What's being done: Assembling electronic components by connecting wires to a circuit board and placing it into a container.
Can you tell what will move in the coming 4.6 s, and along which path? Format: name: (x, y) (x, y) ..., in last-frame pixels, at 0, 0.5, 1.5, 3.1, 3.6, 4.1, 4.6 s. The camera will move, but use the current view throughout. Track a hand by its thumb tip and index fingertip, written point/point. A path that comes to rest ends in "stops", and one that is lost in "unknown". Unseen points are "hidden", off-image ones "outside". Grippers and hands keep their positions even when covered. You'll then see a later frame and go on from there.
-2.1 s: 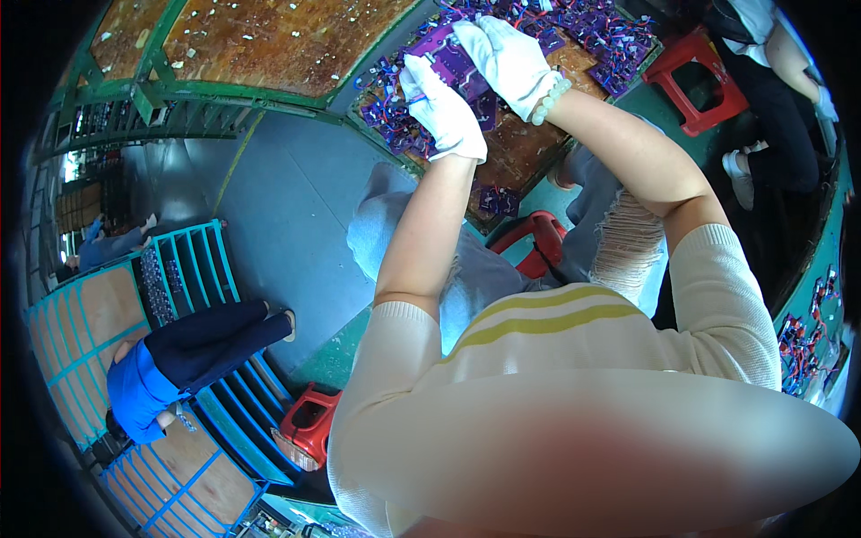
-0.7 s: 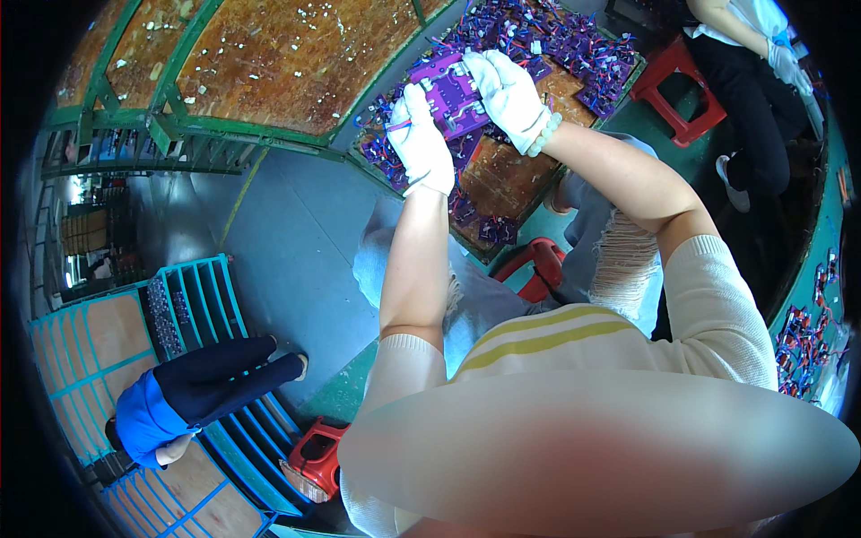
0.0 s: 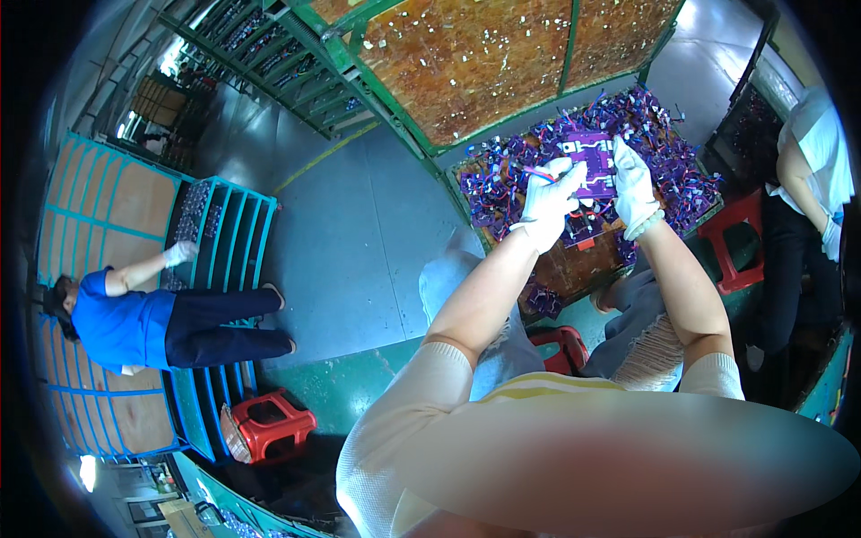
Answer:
purple circuit board with red and blue wires: (591, 165) (586, 147) (584, 200) (610, 187) (572, 188) (521, 185) (580, 203)
left hand: (590, 171)/(587, 168) (572, 153)/(568, 144) (568, 152)/(588, 162) (585, 161)/(596, 144) (527, 122)/(560, 128) (476, 132)/(501, 139) (553, 136)/(568, 148)
right hand: (628, 141)/(610, 140) (638, 132)/(636, 117) (636, 202)/(643, 194) (822, 295)/(814, 277) (594, 157)/(569, 163) (541, 246)/(523, 240) (589, 178)/(571, 170)

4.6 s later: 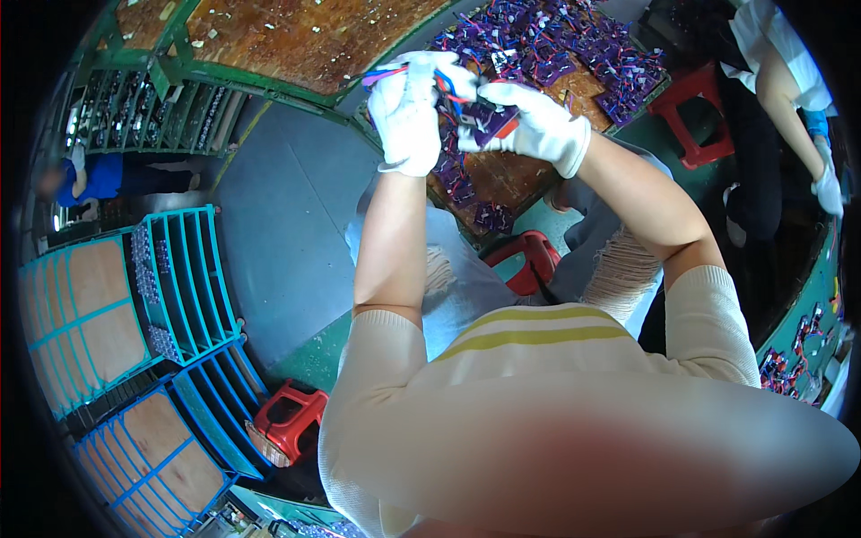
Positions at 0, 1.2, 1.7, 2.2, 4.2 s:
purple circuit board with red and blue wires: (483, 121) (506, 70) (478, 181) (497, 140) (467, 77)
left hand: (420, 57)/(449, 62) (409, 58)/(418, 47) (453, 63)/(482, 53) (433, 65)/(481, 76) (455, 67)/(459, 67)
right hand: (487, 89)/(465, 85) (550, 22)/(536, 27) (469, 93)/(488, 120) (462, 112)/(466, 123) (475, 73)/(484, 50)

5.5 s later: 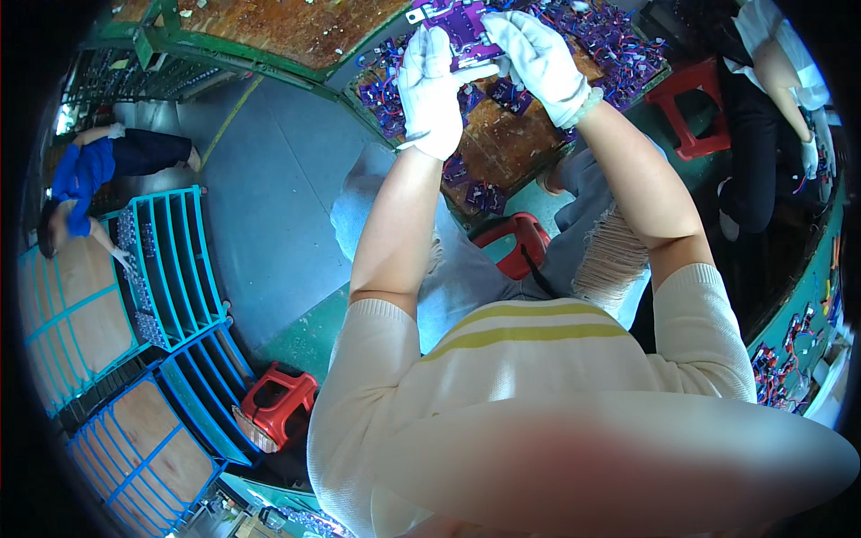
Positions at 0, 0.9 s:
left hand: (448, 45)/(447, 28) (429, 66)/(446, 54)
right hand: (497, 32)/(487, 26) (488, 61)/(491, 2)

